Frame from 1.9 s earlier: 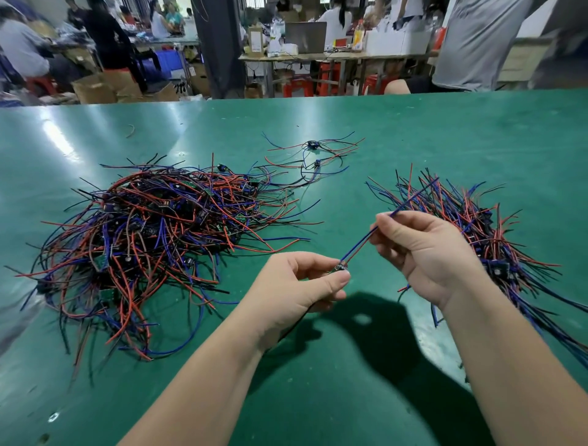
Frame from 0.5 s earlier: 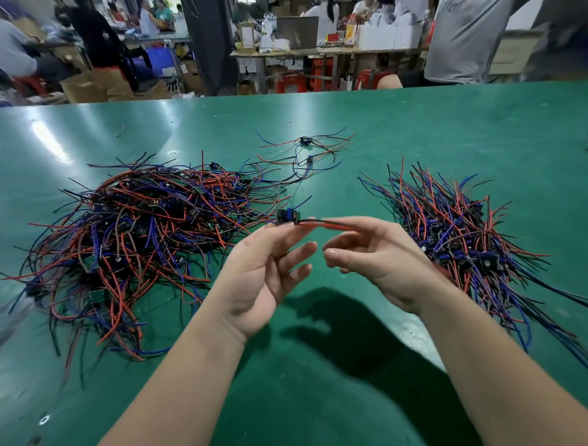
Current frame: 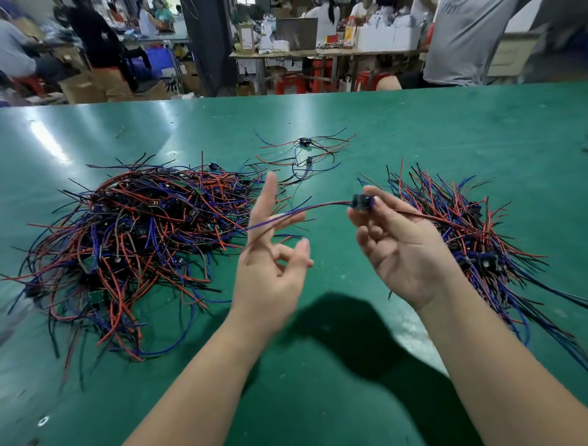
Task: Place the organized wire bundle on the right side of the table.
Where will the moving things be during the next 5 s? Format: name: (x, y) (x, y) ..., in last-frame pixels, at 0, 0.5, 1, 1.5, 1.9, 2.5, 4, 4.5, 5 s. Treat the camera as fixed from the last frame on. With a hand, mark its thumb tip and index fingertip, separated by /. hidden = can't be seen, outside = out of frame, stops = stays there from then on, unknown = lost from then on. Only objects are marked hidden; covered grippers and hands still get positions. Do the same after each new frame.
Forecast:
small circuit board with red, blue and black wires: (362, 202) (336, 273) (336, 285) (346, 311) (307, 256) (372, 196) hidden hidden hidden
small circuit board with red, blue and black wires: hidden hidden hidden hidden hidden hidden hidden (347, 221) (331, 229)
left hand: (311, 238)/(284, 177) (361, 283)/(349, 298) (350, 280)/(345, 293) (360, 307)/(352, 314) (296, 234)/(313, 258) (292, 223)/(327, 231) (221, 215)/(227, 206) (347, 283)/(358, 263) (304, 234)/(307, 241)
right hand: (371, 206)/(364, 194) (327, 263)/(331, 256) (369, 217)/(374, 221) (408, 192)/(407, 215) (342, 228)/(342, 226) (367, 205)/(368, 194) (326, 260)/(320, 263) (349, 229)/(331, 227) (326, 245)/(323, 227)

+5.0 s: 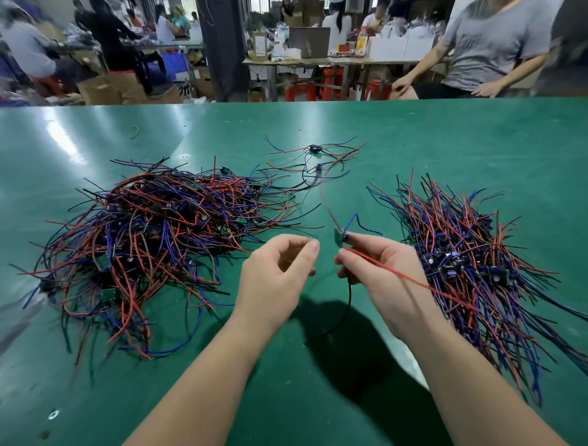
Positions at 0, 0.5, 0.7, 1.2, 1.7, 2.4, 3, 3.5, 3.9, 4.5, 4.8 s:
small circuit board with red, blue and black wires: (342, 237) (309, 241) (305, 245) (321, 256) (332, 268) (324, 278) (331, 281) (323, 281) (319, 274) (304, 250) (317, 240)
left hand: (314, 241)/(317, 248) (314, 239)/(326, 245) (310, 246)/(317, 236) (320, 248)/(324, 250) (331, 263)/(340, 273) (331, 273)/(327, 282) (335, 280)/(343, 283) (328, 281)/(332, 287) (321, 266)/(327, 271) (298, 240)/(310, 241) (311, 241)/(315, 245)
right hand: (336, 253)/(335, 235) (315, 302)/(308, 232) (319, 305)/(297, 239) (329, 250)/(317, 253) (341, 259)/(343, 251) (399, 219)/(412, 226) (402, 215)/(419, 227) (404, 213)/(394, 233) (423, 210)/(389, 220) (305, 279)/(309, 237) (323, 245)/(325, 241)

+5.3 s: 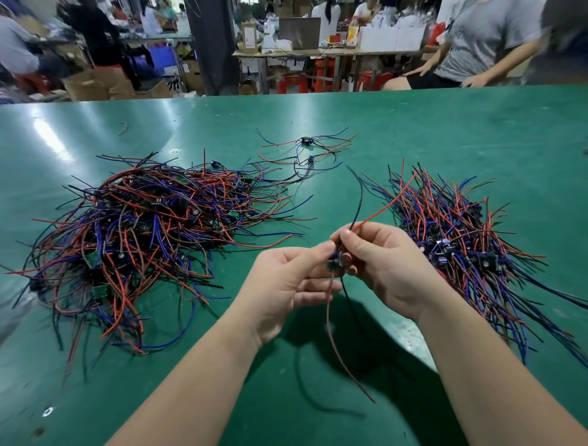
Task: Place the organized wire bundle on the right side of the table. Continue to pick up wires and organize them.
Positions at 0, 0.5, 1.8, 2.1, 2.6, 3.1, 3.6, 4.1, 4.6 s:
small circuit board with red, blue and black wires: (335, 261) (337, 284) (334, 293) (331, 296) (310, 261) (363, 230) (361, 226) (453, 249) hidden
left hand: (338, 250)/(344, 268) (349, 273)/(348, 287) (345, 293)/(330, 293) (341, 298)/(325, 297) (318, 254)/(313, 260) (335, 260)/(343, 263) (345, 284)/(350, 292) (335, 275)/(343, 287) (212, 205)/(216, 186)
right hand: (337, 233)/(332, 242) (380, 213)/(382, 212) (400, 197)/(400, 198) (399, 195)/(397, 201) (338, 238)/(340, 234) (352, 225)/(357, 221) (352, 222)/(359, 217) (448, 246)/(457, 243) (343, 224)/(343, 216)

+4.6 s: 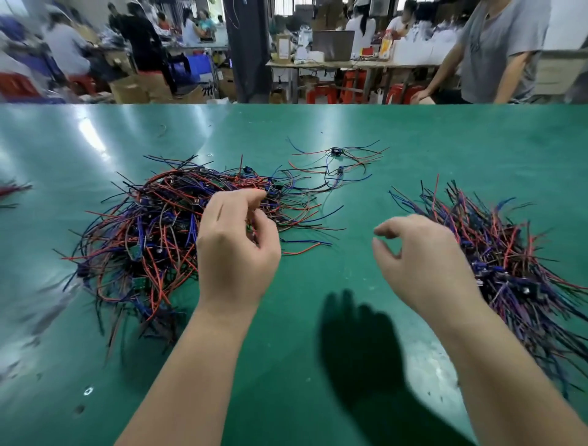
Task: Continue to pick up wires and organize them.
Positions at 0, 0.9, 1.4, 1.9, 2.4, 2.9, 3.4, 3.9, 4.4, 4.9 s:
small circuit board with red, blue and black wires: hidden hidden (352, 253) (369, 222) (359, 226) (340, 241) (333, 261) (349, 271) (341, 265) (336, 266)
left hand: (251, 211)/(256, 193) (216, 220)/(217, 226) (345, 251)/(345, 252) (307, 225)/(324, 234) (334, 240)/(325, 255) (332, 231)/(349, 218) (342, 266)/(342, 230) (357, 274)/(358, 275) (346, 261)/(346, 270) (340, 261)/(344, 269)
right hand: (376, 239)/(376, 230) (365, 266)/(356, 265) (378, 230)/(353, 240) (370, 245)/(354, 248) (366, 247)/(348, 252) (333, 268)/(316, 291) (339, 260)/(337, 249) (384, 233)/(387, 234) (421, 218)/(421, 218) (431, 212)/(433, 214)

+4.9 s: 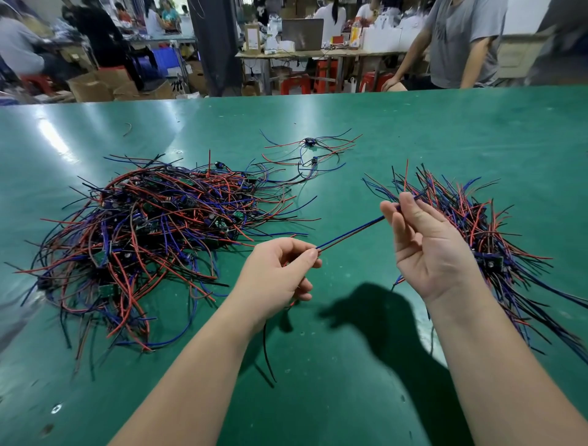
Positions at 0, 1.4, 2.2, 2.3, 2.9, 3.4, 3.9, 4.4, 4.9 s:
small circuit board with red, blue and black wires: (311, 255) (314, 230) (330, 273) (330, 276) (323, 283) (314, 258) (319, 246) (477, 189) hidden
left hand: (314, 250)/(319, 257) (315, 233)/(302, 234) (341, 262)/(341, 273) (341, 267)/(339, 276) (337, 281)/(327, 285) (315, 246)/(320, 256) (303, 229)/(327, 249) (298, 217)/(324, 228) (239, 245)/(226, 218)
right hand: (399, 195)/(400, 197) (332, 233)/(329, 221) (362, 230)/(353, 230) (373, 217)/(370, 216) (403, 201)/(393, 212) (413, 209)/(392, 215) (309, 246)/(318, 254) (463, 183)/(468, 180) (398, 211)/(397, 204)

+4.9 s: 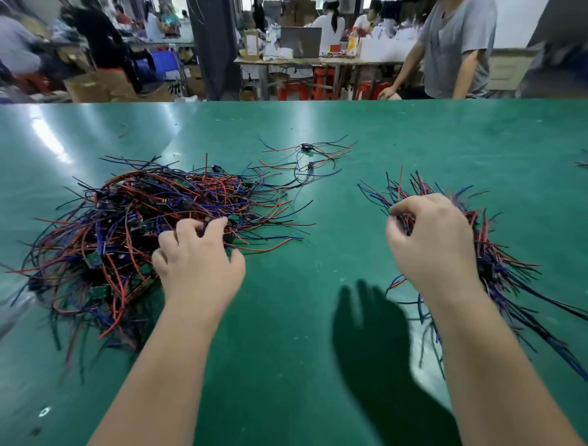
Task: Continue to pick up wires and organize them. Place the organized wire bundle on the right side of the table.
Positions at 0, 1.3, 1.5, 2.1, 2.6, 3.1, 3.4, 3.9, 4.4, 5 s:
small circuit board with red, blue and black wires: hidden (316, 250) (302, 245) (306, 242) (316, 270) (320, 250) (320, 262) (316, 269) (318, 279) (316, 277)
single red wire: hidden hidden hidden (257, 258) (323, 345) (302, 339) (322, 336) (305, 344) (293, 357) (271, 343)
left hand: (234, 249)/(221, 222) (350, 292)/(333, 316) (292, 232)/(313, 254) (308, 240)/(302, 210) (337, 288)/(321, 200) (323, 254)/(333, 256) (318, 255)/(331, 267) (328, 273)/(318, 279) (330, 288)/(318, 288) (327, 282)/(318, 280)
right hand: (392, 217)/(390, 211) (328, 250)/(324, 241) (327, 249)/(316, 235) (322, 242)/(320, 246) (320, 251)/(327, 251) (332, 250)/(329, 239) (325, 250)/(328, 249) (371, 218)/(372, 219) (386, 213)/(391, 216) (418, 196)/(399, 217)

